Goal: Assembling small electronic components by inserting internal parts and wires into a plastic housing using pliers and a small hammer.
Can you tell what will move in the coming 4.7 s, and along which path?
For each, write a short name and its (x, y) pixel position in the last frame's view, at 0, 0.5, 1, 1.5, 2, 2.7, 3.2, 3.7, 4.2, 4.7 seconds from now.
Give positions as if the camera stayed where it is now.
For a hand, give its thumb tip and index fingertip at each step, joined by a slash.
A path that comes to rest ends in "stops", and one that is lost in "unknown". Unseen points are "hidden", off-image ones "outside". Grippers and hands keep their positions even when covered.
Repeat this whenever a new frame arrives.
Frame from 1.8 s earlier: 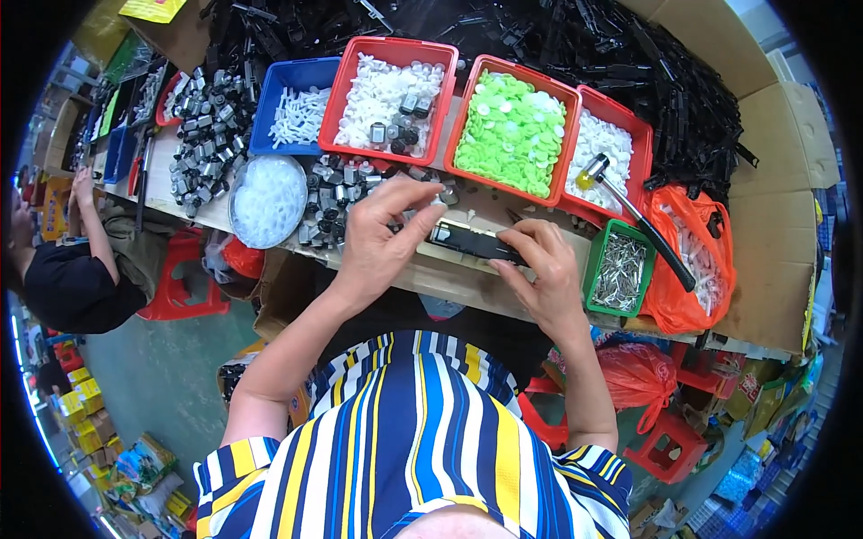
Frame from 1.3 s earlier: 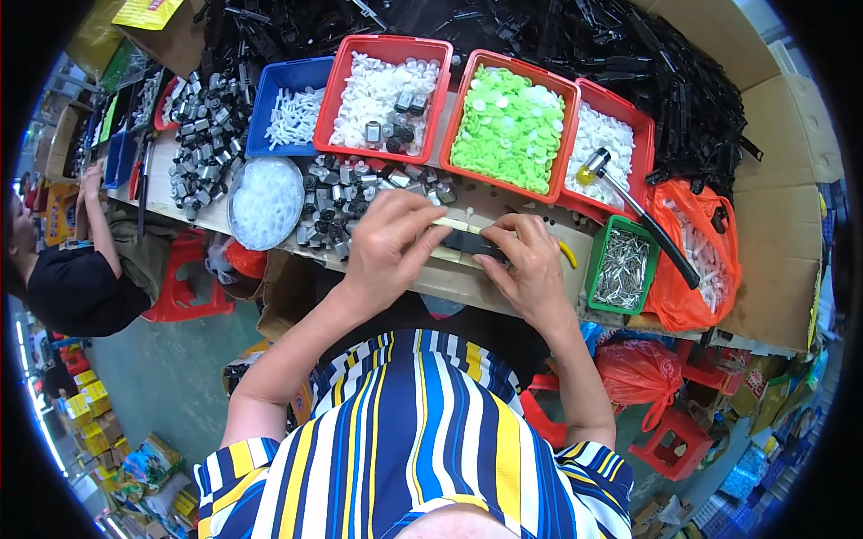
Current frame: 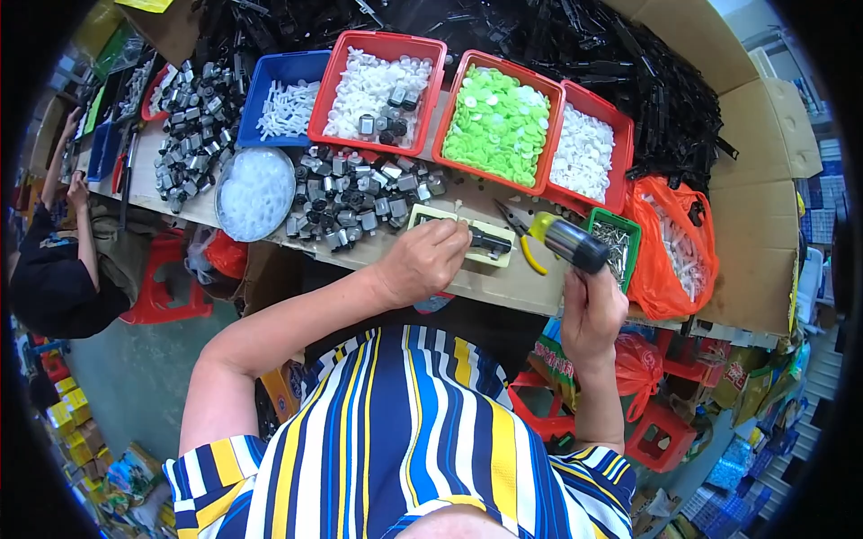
small mallet with yellow and black head: (588, 263) (530, 265) (504, 241) (494, 239) (511, 267) (524, 259) (582, 248) (619, 206) stops
yellow-handled pliers: (525, 236) (525, 236) (525, 236) (525, 236) (525, 236) (525, 236) (525, 236) (525, 236) (532, 240) (549, 248)
assembled black plastic housing: (476, 239) (476, 239) (476, 239) (476, 239) (476, 239) (476, 239) (476, 239) (484, 239) (478, 215) (484, 231)
left hand: (454, 259)/(468, 235) (457, 260)/(469, 237) (457, 281)/(470, 252) (456, 278)/(466, 257) (429, 265)/(439, 240) (450, 257)/(459, 238) (463, 254)/(469, 240) (473, 249)/(486, 222) (481, 234)/(478, 196) (485, 246)/(487, 214)
right hand: (556, 271)/(569, 239) (526, 272)/(530, 240) (497, 245)/(491, 202) (489, 240)/(483, 207) (505, 268)/(503, 240) (511, 253)/(516, 225) (576, 244)/(581, 220) (586, 213)/(593, 208) (530, 267)/(538, 251) (556, 277)/(548, 259)

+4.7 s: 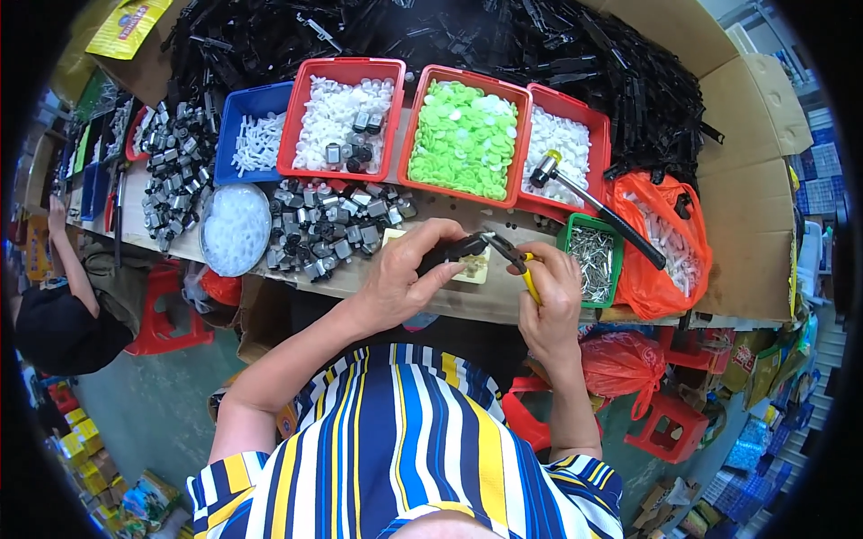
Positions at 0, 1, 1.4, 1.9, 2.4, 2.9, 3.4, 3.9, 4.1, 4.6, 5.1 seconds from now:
yellow-handled pliers: (519, 263) (492, 298) (508, 247) stops
assembled black plastic housing: (452, 252) (416, 315) hidden hidden hidden hidden hidden hidden hidden hidden hidden
open black plastic housing: hidden hidden hidden hidden hidden (466, 180) (434, 256) (424, 254) (433, 256) stops
small silver motor: hidden hidden hidden hidden hidden hidden hidden hidden hidden (351, 268) (367, 260)
left hand: (455, 266)/(455, 233) (435, 298)/(444, 324) (311, 335)/(304, 323) (458, 99)/(460, 98) (467, 66)/(475, 61) (399, 173)/(412, 164) (358, 270)/(369, 255) (305, 286)/(300, 274) (324, 287)/(317, 271) (330, 277)/(323, 259) (364, 274)/(364, 248)
right hand: (534, 289)/(523, 272) (501, 307)/(500, 301) (520, 269)/(519, 254) (505, 269)/(513, 247) (497, 270)/(508, 243) (489, 251)/(495, 222) (456, 276)/(448, 261) (435, 271)/(428, 257) (370, 280)/(361, 264) (363, 275)/(362, 258) (378, 270)/(375, 243)

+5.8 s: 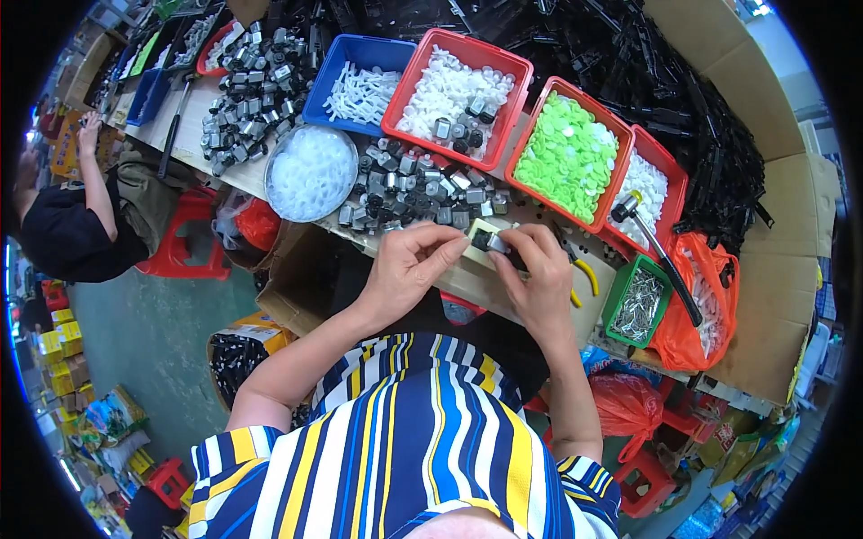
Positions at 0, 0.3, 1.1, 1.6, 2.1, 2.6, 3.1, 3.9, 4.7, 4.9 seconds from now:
small white gear: hidden hidden hidden hidden hidden hidden (526, 199) (530, 231) (510, 248) (505, 250)
thin metal axle pin: hidden hidden hidden hidden hidden (639, 291) (531, 224) (528, 235) (510, 252) (505, 254)
left hand: (460, 245)/(465, 244) (465, 254)/(476, 236) (458, 167)/(463, 153) (469, 86)/(471, 76) (470, 83)/(472, 73) (475, 66)/(472, 59) (516, 196)/(520, 191) (518, 226)/(522, 216) (503, 267)/(508, 238) (487, 274)/(497, 249)
right hand: (493, 260)/(502, 239) (489, 252)/(494, 236) (639, 308)/(647, 302) (637, 300)/(640, 298) (641, 300)/(645, 295) (634, 295)/(638, 290) (532, 242)/(539, 238) (525, 244)/(532, 243) (518, 253)/(522, 248) (512, 254)/(517, 247)

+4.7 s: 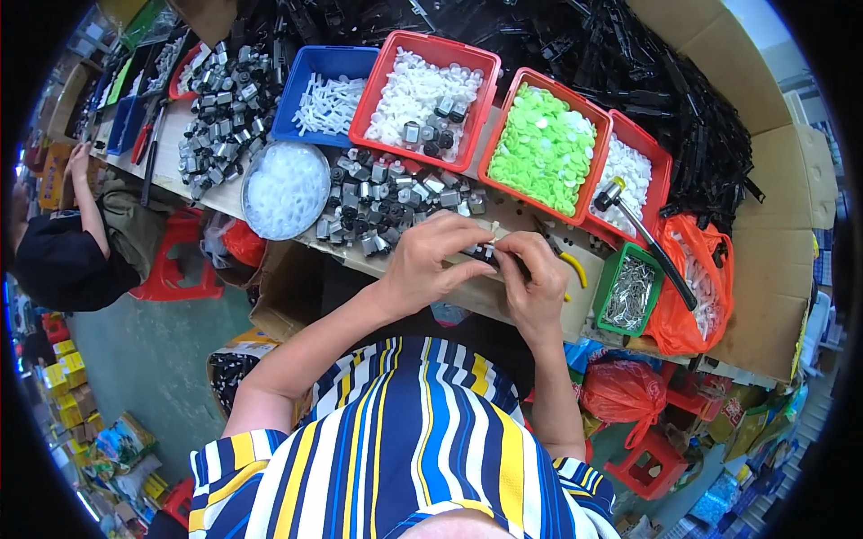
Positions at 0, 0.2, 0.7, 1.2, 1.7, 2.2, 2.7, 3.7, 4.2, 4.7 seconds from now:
small green gear: hidden hidden hidden hidden hidden (543, 212) (544, 240) (543, 257) (523, 257) (491, 255)
thin metal axle pin: hidden hidden hidden hidden hidden hidden (634, 284) (546, 260) (528, 254) (494, 259)
left hand: (485, 268)/(487, 238) (470, 276)/(478, 251) (472, 278)/(479, 256) (487, 255)/(492, 237) (527, 171)/(522, 168) (539, 207)/(538, 203) (536, 234)/(536, 233) (538, 249)/(536, 251) (512, 252)/(515, 244) (475, 261)/(479, 242)
right hand: (500, 253)/(503, 247) (494, 254)/(498, 246) (493, 253)/(497, 246) (619, 287)/(625, 280) (621, 285)/(625, 283) (630, 280)/(633, 278) (634, 287)/(637, 283) (548, 266)/(555, 259) (531, 263)/(537, 255) (505, 268)/(510, 261)

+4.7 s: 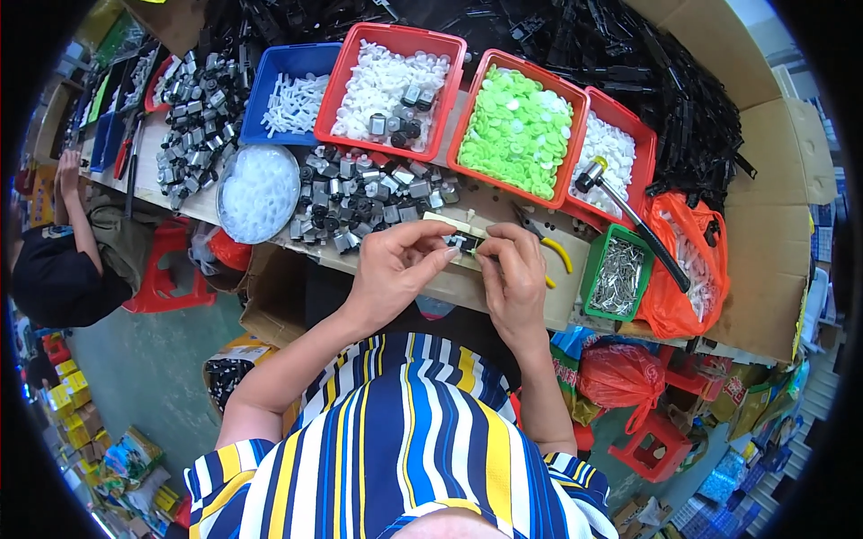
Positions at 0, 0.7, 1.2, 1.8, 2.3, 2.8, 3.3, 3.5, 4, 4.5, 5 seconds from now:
white plastic gear disc: hidden hidden hidden hidden hidden (601, 191) (564, 225) (561, 229) (550, 233) (537, 247) (504, 244)
thin metal axle pin: hidden hidden hidden hidden hidden (609, 241) (571, 232) (568, 234) (557, 238) (535, 251) (506, 249)
left hand: (450, 253)/(453, 232) (448, 262)/(451, 247) (458, 251)/(463, 237) (570, 168)/(571, 165) (584, 155)/(580, 154) (602, 190)/(593, 197) (556, 213)/(560, 217) (548, 215)/(553, 219) (534, 223)/(544, 229) (528, 231)/(530, 244) (507, 261)/(507, 236)
right hand: (483, 257)/(487, 250) (478, 251)/(479, 245) (612, 271)/(620, 263) (613, 266)/(618, 263) (614, 270)/(619, 268) (613, 246)/(618, 238) (569, 238)/(582, 231) (567, 239)/(580, 233) (556, 243)/(571, 235) (543, 248)/(548, 237) (511, 255)/(516, 247)

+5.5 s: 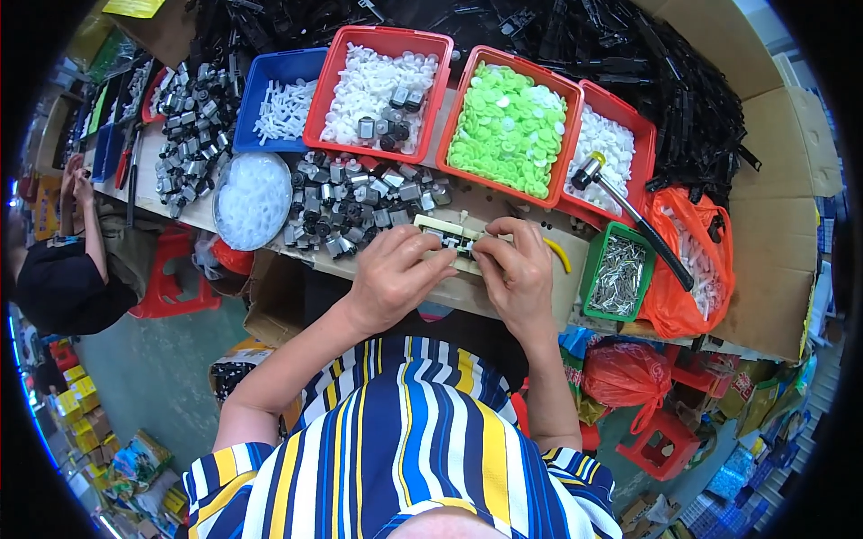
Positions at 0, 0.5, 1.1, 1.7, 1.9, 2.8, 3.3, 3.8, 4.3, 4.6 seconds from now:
thin white plastic lever: hidden hidden hidden hidden hidden hidden (279, 101) (271, 178) (365, 210) (432, 231)
white plastic sleeve piece: hidden hidden hidden hidden hidden hidden (703, 251) (677, 227) (486, 244) (489, 247)
left hand: (447, 273)/(450, 252) (451, 276)/(464, 257) (432, 276)/(452, 253) (334, 151)/(334, 136) (288, 113)/(290, 100) (315, 87)/(325, 73) (280, 105)/(280, 97) (264, 180)/(260, 176) (332, 214)/(336, 201) (400, 230)/(407, 220)
right hand: (480, 255)/(483, 248) (479, 259)/(481, 244) (636, 255)/(641, 241) (706, 263)/(711, 250) (711, 260)/(714, 246) (709, 251)/(713, 241) (706, 255)/(712, 245) (674, 232)/(678, 220) (486, 255)/(500, 234) (481, 259)/(499, 243)

